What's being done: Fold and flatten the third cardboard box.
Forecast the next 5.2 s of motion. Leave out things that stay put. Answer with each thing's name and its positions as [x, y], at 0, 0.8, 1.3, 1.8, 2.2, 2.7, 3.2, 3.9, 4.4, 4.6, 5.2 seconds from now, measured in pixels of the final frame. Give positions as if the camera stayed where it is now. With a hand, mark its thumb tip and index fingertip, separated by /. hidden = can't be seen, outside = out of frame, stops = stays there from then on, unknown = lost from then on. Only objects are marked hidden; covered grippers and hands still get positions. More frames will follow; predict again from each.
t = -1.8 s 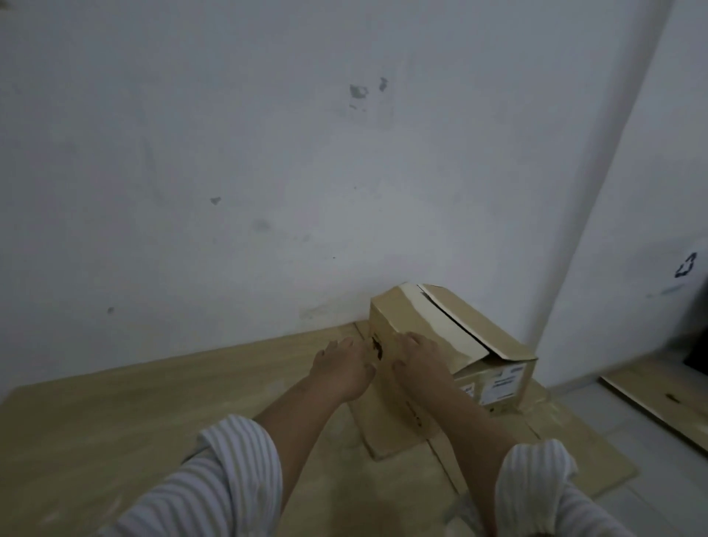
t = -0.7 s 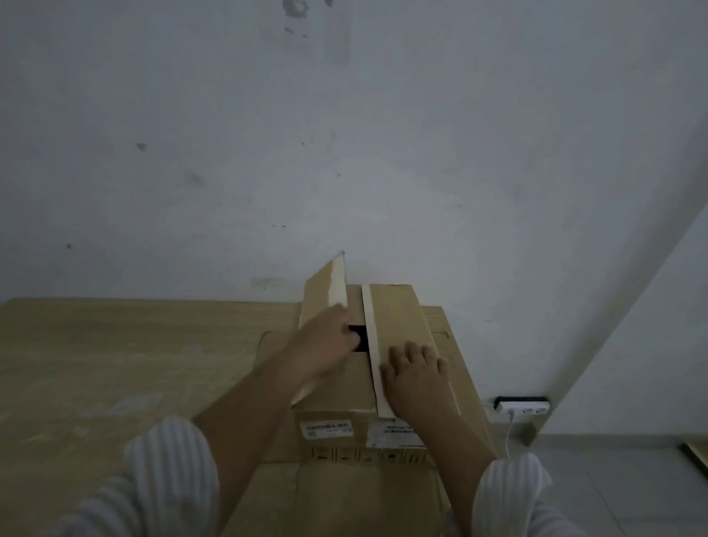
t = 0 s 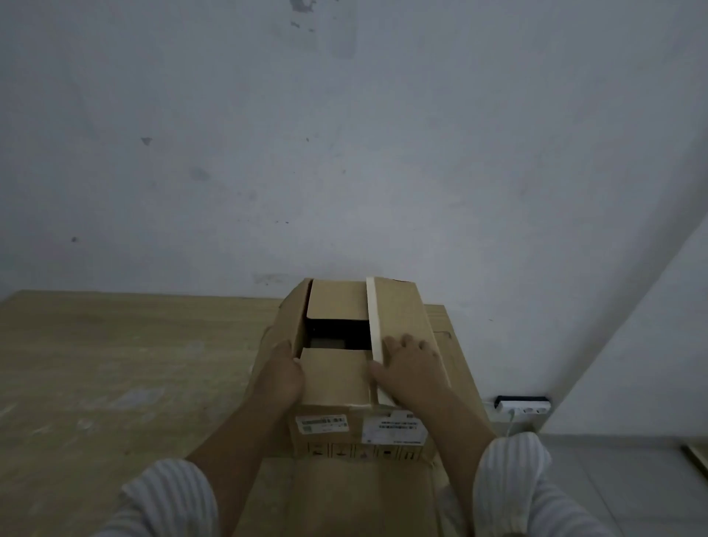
brown PICO cardboard box: [356, 368] [364, 367] [362, 368] [363, 383] [368, 384] [361, 364] [358, 366] [367, 367] [374, 374] [377, 389] [379, 397]
left hand: [293, 356]/[285, 341] [292, 355]/[289, 329] [288, 350]/[288, 335] [317, 355]/[301, 341] [322, 362]/[293, 334] [312, 355]/[284, 329] [278, 357]/[255, 349] [255, 377]/[281, 375] [284, 355]/[304, 372] [303, 337]/[325, 355] [362, 291]/[371, 338]
right hand: [372, 359]/[388, 344] [428, 359]/[429, 347] [382, 346]/[395, 342] [404, 429]/[398, 411] [393, 378]/[398, 359] [396, 304]/[402, 270] [412, 317]/[425, 308] [462, 329]/[455, 333] [465, 334]/[455, 343] [469, 348]/[461, 357] [410, 401]/[381, 382]

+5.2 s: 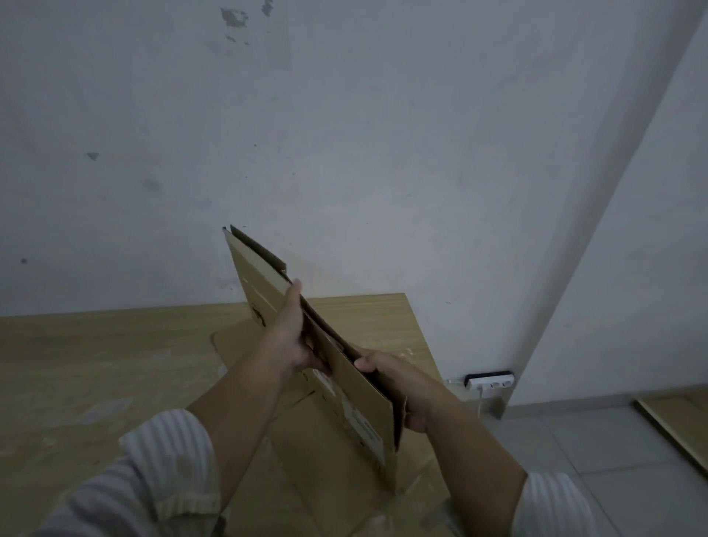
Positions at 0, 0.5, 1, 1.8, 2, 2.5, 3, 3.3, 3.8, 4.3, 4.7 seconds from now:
brown PICO cardboard box: [326, 365] [328, 347] [179, 391] [204, 408] [218, 396] [227, 387] [227, 391] [218, 396] [214, 404] [206, 401] [198, 405]
left hand: [311, 278]/[327, 322] [326, 319]/[325, 320] [129, 358]/[139, 338] [140, 386]/[139, 359] [205, 372]/[202, 350] [232, 336]/[224, 323] [228, 340]/[225, 325] [211, 378]/[208, 356] [206, 381]/[205, 361] [182, 426]/[187, 400] [152, 434]/[151, 405]
right hand: [354, 365]/[330, 355] [318, 319]/[310, 304] [121, 379]/[151, 354] [198, 394]/[215, 375] [229, 366]/[239, 349] [244, 334]/[261, 319] [240, 340]/[253, 326] [218, 394]/[235, 377] [216, 384]/[234, 366] [190, 431]/[214, 408] [213, 436]/[246, 411]

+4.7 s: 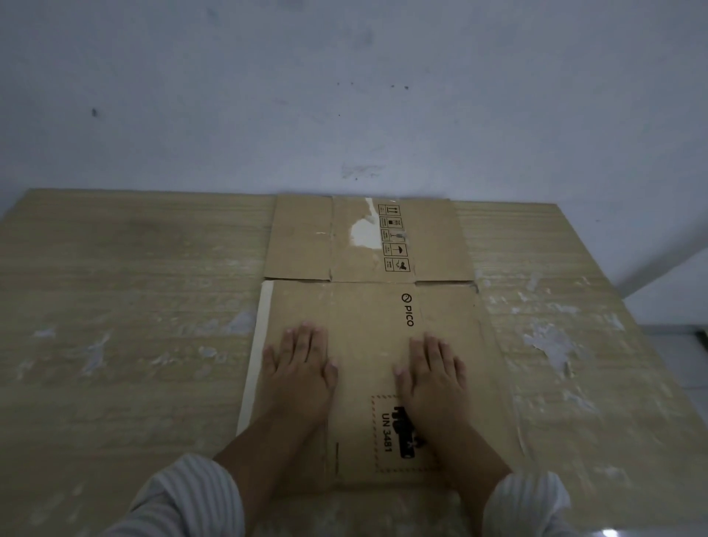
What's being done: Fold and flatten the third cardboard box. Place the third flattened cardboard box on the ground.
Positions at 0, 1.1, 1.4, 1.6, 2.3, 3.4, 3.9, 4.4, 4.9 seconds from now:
brown PICO cardboard box: [371, 327] [376, 347] [374, 355] [370, 350] [20, 397] outside outside outside outside
left hand: [329, 356]/[313, 321] [270, 364]/[235, 363] [259, 357]/[229, 365] [235, 348]/[203, 360] outside outside outside outside outside
right hand: [400, 364]/[418, 336] [483, 372]/[503, 376] [493, 367]/[512, 368] [505, 352]/[521, 359] [247, 362]/[301, 351] outside outside outside [3, 445]/[25, 435]

